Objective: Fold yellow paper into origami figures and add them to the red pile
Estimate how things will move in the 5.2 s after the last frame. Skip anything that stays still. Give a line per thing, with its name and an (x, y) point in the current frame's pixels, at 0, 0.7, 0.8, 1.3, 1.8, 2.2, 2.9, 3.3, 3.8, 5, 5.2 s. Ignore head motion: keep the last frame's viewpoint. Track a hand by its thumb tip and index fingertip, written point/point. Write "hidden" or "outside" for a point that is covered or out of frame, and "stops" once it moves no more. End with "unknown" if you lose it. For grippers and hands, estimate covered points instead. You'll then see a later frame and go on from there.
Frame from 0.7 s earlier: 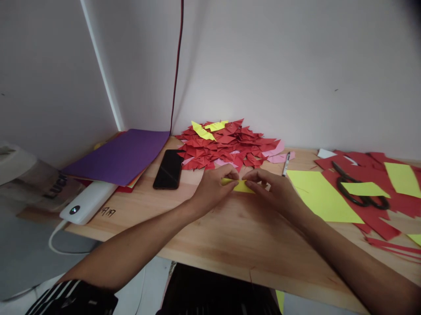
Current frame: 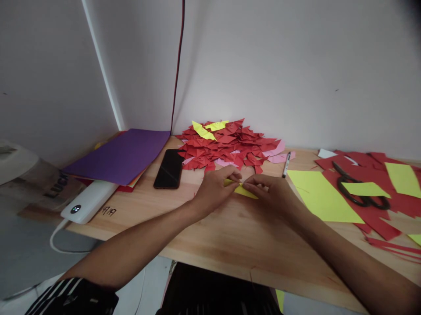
small folded yellow paper: (242, 190) hidden hidden hidden (237, 186) (237, 185) (235, 184) (238, 186) (236, 185) (241, 186) (241, 186)
left hand: (237, 184)/(241, 181) (238, 180)/(236, 183) (237, 182)/(236, 185) (238, 189)/(236, 191) (234, 186)/(233, 190) (232, 187)/(231, 188) (229, 185)/(229, 188) stops
right hand: (245, 184)/(246, 192) (246, 181)/(246, 187) (247, 183)/(246, 190) (242, 187)/(243, 191) (242, 186)/(244, 190) (244, 186)/(244, 188) (241, 186)/(242, 187) (249, 187)/(245, 186) (243, 197)/(236, 195) (243, 201)/(247, 202) (241, 204)/(242, 197)

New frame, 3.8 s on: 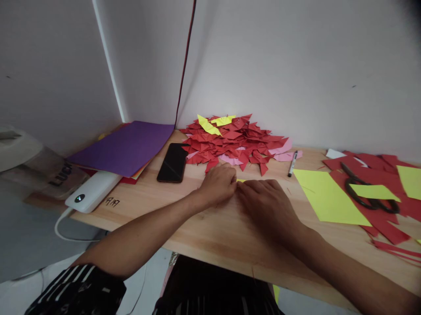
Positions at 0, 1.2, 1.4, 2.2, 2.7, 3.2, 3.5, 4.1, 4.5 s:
small folded yellow paper: (240, 181) (245, 182) (245, 183) (245, 182) (245, 182) (243, 182) (243, 180) (246, 192) (248, 181)
left hand: (232, 180)/(232, 185) (232, 182)/(231, 185) (232, 181)/(230, 184) (231, 181)/(230, 184) (232, 182)/(231, 184) (232, 183)/(231, 185) (236, 179)/(236, 182) (246, 187)/(240, 194) (245, 185)/(248, 188)
right hand: (246, 194)/(239, 191) (246, 198)/(250, 199) (244, 200)/(245, 194) (246, 200)/(242, 191) (246, 200)/(244, 193) (249, 196)/(248, 194) (255, 183)/(247, 181) (251, 183)/(251, 189) (265, 169)/(261, 159)

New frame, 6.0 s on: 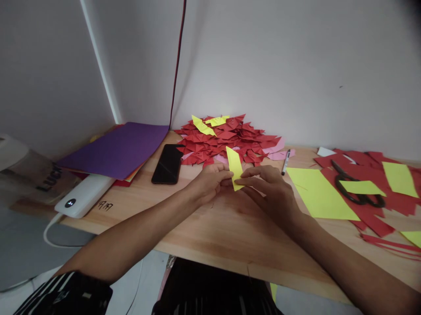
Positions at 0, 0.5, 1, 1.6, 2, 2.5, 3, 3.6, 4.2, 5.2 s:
small folded yellow paper: (235, 168) (239, 168) (241, 172) (242, 172) (242, 171) (246, 170) (246, 169) (259, 177) stops
left hand: (237, 175)/(235, 174) (236, 183)/(245, 177) (236, 185)/(242, 186) (242, 190)/(247, 185) (243, 189)/(246, 181) (249, 190)/(247, 171) (252, 189)/(248, 180) (251, 197)/(249, 199) (245, 189)/(244, 194) (246, 186)/(242, 193)
right hand: (244, 185)/(238, 183) (244, 181)/(248, 186) (243, 182)/(249, 189) (243, 182)/(250, 189) (242, 181)/(249, 183) (241, 180)/(244, 185) (242, 178)/(246, 185) (239, 186)/(249, 194) (240, 179)/(251, 193) (242, 179)/(253, 195)

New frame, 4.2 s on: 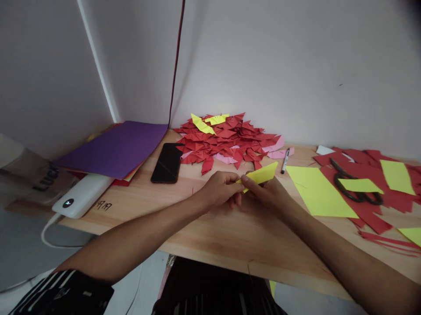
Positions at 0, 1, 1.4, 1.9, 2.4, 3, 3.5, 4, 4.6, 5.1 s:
small folded yellow paper: (260, 176) (262, 176) (261, 176) (262, 175) (263, 179) (266, 178) (261, 177) (251, 184) (250, 194) (245, 185)
left hand: (245, 188)/(244, 192) (246, 185)/(242, 192) (244, 184)/(240, 191) (247, 182)/(242, 189) (244, 184)/(240, 192) (248, 179)/(242, 190) (243, 174)/(238, 187) (237, 176)/(234, 185) (241, 177)/(238, 184) (237, 171)/(236, 177)
right hand: (240, 177)/(251, 191) (242, 177)/(253, 194) (244, 175)/(254, 194) (246, 173)/(257, 191) (243, 176)/(254, 195) (247, 172)/(253, 189) (251, 170)/(258, 189) (265, 161)/(254, 169) (241, 181)/(255, 194) (243, 179)/(260, 192)

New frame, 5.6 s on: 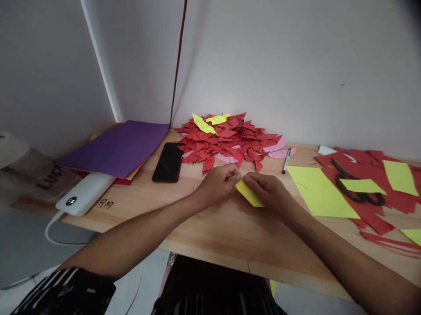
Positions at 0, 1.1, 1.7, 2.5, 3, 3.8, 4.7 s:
small folded yellow paper: (249, 192) (243, 185) (240, 180) (244, 176) (242, 177) (237, 165) (233, 170)
left hand: (242, 176)/(237, 183) (237, 162)/(229, 176) (236, 164)/(238, 172) (241, 175)/(249, 161) (239, 170)/(245, 161) (233, 159)/(235, 163) (250, 182)/(244, 173)
right hand: (244, 178)/(257, 191) (247, 181)/(245, 179) (248, 185)/(242, 190) (253, 179)/(246, 184) (247, 184)/(242, 187) (250, 176)/(250, 180) (249, 176)/(248, 179)

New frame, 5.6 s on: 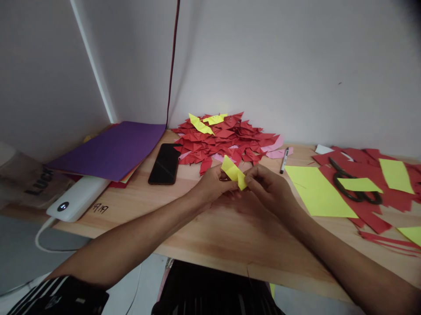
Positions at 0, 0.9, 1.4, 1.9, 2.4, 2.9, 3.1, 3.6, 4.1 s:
small folded yellow paper: (234, 172) (234, 174) (234, 175) (235, 177) (236, 178) (233, 172) (232, 172) (242, 161) (235, 164)
left hand: (247, 185)/(242, 180) (243, 176)/(240, 173) (243, 175)/(239, 173) (242, 176)/(241, 176) (240, 175)/(240, 175) (248, 184)/(242, 183) (246, 185)/(242, 182) (249, 180)/(243, 176) (247, 180)/(241, 182)
right hand: (247, 179)/(248, 186) (246, 180)/(248, 187) (246, 179)/(248, 186) (245, 178)/(247, 186) (243, 178)/(247, 189) (245, 177)/(251, 188) (245, 178)/(251, 189) (252, 168)/(255, 181) (247, 171)/(249, 184)

